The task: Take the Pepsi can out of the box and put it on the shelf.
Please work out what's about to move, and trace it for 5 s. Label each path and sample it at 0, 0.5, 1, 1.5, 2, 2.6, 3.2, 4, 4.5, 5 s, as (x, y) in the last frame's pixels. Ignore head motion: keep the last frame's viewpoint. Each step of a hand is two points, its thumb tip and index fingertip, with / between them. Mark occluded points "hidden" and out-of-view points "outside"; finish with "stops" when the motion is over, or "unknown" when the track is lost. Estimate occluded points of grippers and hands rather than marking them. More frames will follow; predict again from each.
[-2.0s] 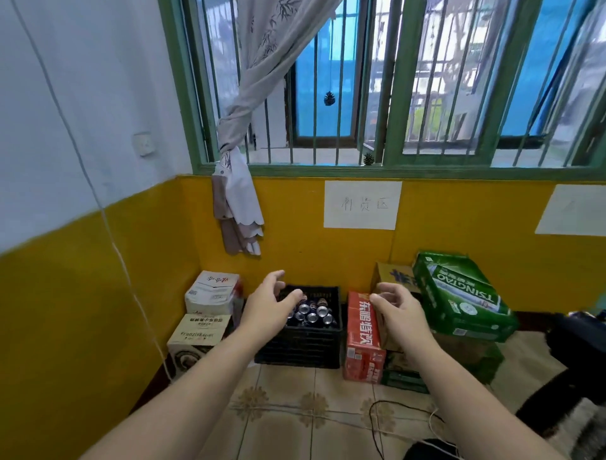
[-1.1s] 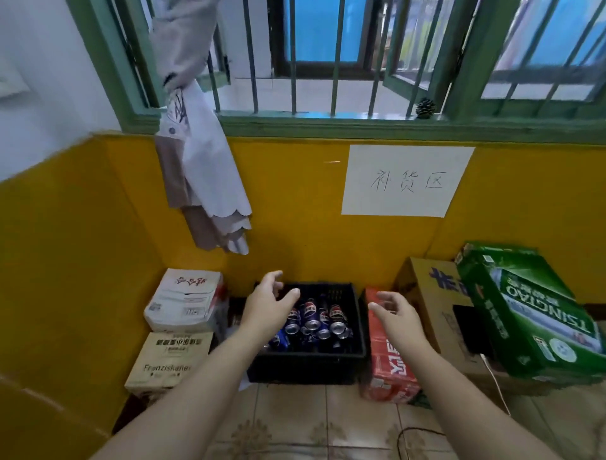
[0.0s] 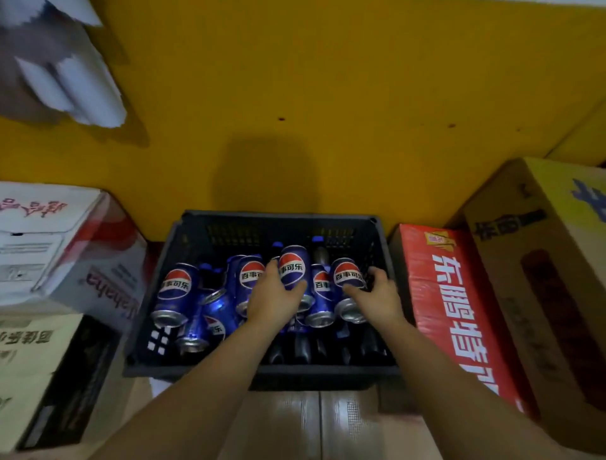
blue Pepsi can: (295, 275) (297, 275) (286, 270) (254, 171) hidden hidden hidden hidden hidden hidden
blue Pepsi can: (349, 287) (348, 287) (349, 276) (372, 168) hidden hidden hidden hidden hidden hidden
left hand: (305, 278)/(274, 256) (321, 279)/(272, 250) (303, 277)/(266, 236) (289, 182)/(212, 107) unknown
right hand: (343, 286)/(368, 269) (323, 287)/(358, 276) (332, 279)/(355, 264) (329, 187)/(404, 107) unknown

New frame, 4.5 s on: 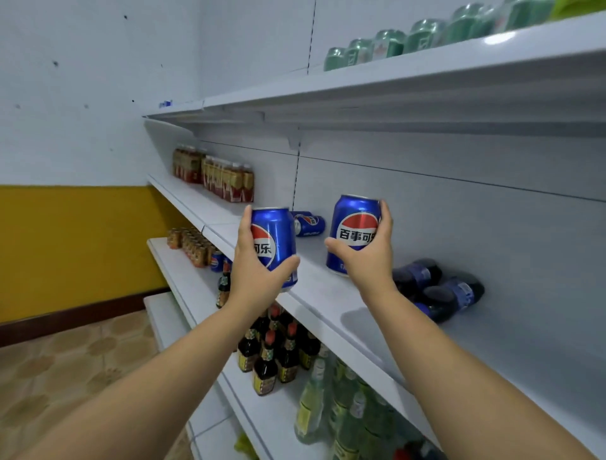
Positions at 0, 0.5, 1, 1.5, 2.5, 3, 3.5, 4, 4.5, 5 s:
blue Pepsi can: (273, 247) (261, 212) (297, 220) (312, 225) (327, 219) (328, 218) (322, 219) (322, 219) hidden hidden
blue Pepsi can: (354, 234) (308, 216) (321, 226) (330, 234) (345, 227) (346, 226) (338, 226) (338, 226) hidden hidden
left hand: (296, 257)/(249, 203) (272, 218)/(253, 184) (304, 228)/(296, 198) (316, 236)/(312, 206) (327, 235)/(319, 204) (330, 233)/(320, 203) (318, 234)/(315, 207) (329, 247)/(333, 205) unknown
right hand: (325, 242)/(375, 197) (290, 223)/(331, 194) (307, 233)/(342, 208) (314, 244)/(347, 223) (330, 240)/(362, 221) (331, 240)/(362, 221) (322, 234)/(357, 221) (331, 253)/(378, 243) unknown

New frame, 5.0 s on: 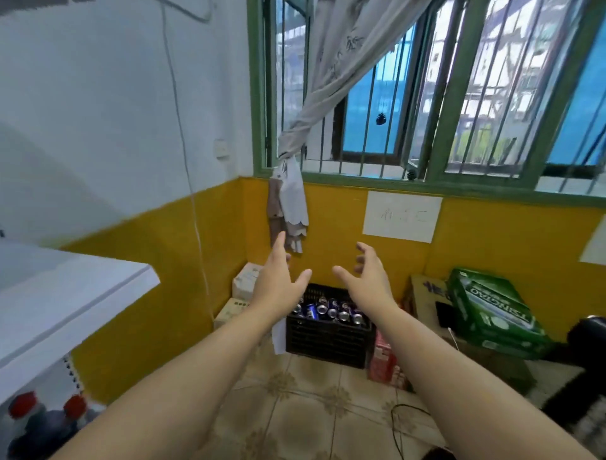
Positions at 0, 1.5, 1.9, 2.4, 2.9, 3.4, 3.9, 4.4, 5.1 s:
blue Pepsi can: hidden (348, 284) (348, 284) (346, 298) (347, 300) (345, 281) (338, 222) (319, 171) (247, 172)
blue Pepsi can: hidden (357, 290) (357, 290) (357, 309) (356, 308) (356, 291) (353, 229) (339, 175) (269, 167)
left hand: (311, 265)/(279, 225) (349, 261)/(342, 253) (351, 301)/(343, 292) (353, 313)/(343, 297) (352, 313)/(342, 299) (348, 291)/(337, 279) (343, 238)/(330, 226) (324, 187)/(308, 170) (250, 182)/(221, 158)
right hand: (334, 263)/(357, 239) (364, 264)/(371, 264) (357, 300)/(362, 299) (354, 312)/(365, 312) (351, 313)/(364, 308) (350, 298)/(362, 288) (346, 240)/(359, 228) (329, 184)/(344, 169) (259, 174)/(266, 148)

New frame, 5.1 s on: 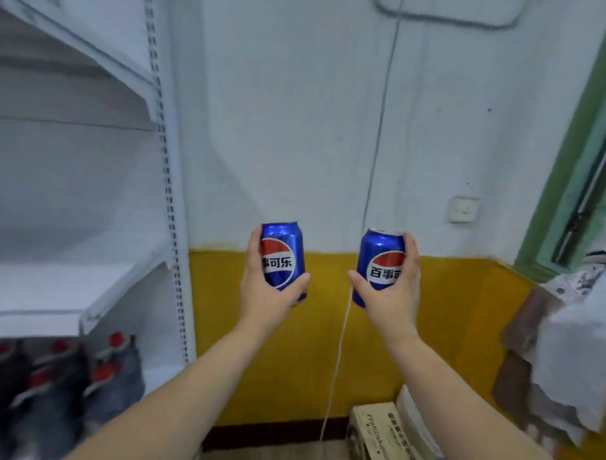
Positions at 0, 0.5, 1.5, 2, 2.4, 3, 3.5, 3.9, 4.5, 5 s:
blue Pepsi can: (282, 262) outside outside outside outside outside outside outside outside outside
blue Pepsi can: (381, 268) outside outside outside outside outside outside outside outside outside
left hand: (311, 279)/(261, 223) outside outside outside outside outside outside outside outside outside
right hand: (352, 272)/(406, 231) outside outside outside outside outside outside outside outside outside

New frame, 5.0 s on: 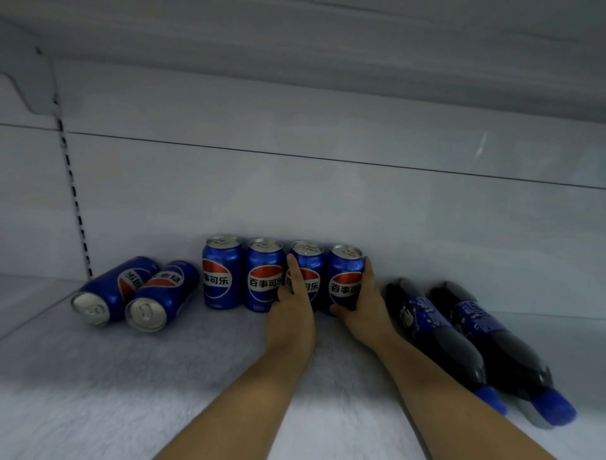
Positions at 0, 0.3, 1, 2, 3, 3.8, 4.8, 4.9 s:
left hand: (310, 302)/(286, 255) (309, 304)/(268, 248) outside unknown
right hand: (328, 308)/(363, 256) (334, 302)/(380, 250) unknown

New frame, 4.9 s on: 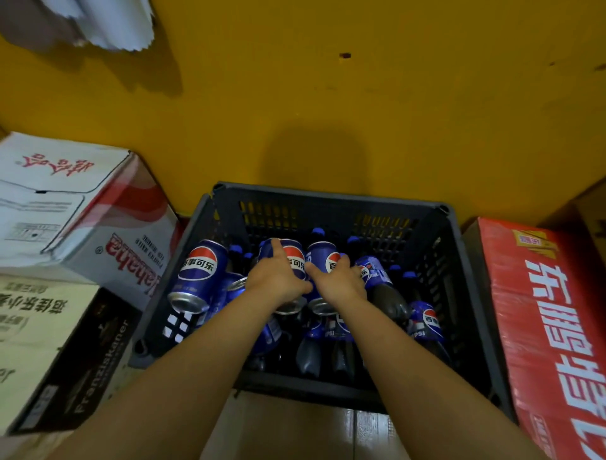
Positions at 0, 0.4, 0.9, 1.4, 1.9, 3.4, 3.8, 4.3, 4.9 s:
blue Pepsi can: (289, 273) (291, 274) (283, 270) (276, 274) (265, 236) hidden hidden hidden hidden
blue Pepsi can: (323, 275) (327, 285) (325, 290) (324, 287) (355, 221) hidden hidden hidden hidden
left hand: (309, 282)/(270, 232) (309, 288)/(270, 239) (296, 275)/(258, 238) (288, 280)/(254, 241) (297, 225)/(229, 201) unknown
right hand: (307, 261)/(346, 252) (316, 270)/(343, 265) (321, 271)/(340, 257) (301, 285)/(341, 276) (320, 209)/(382, 179) unknown

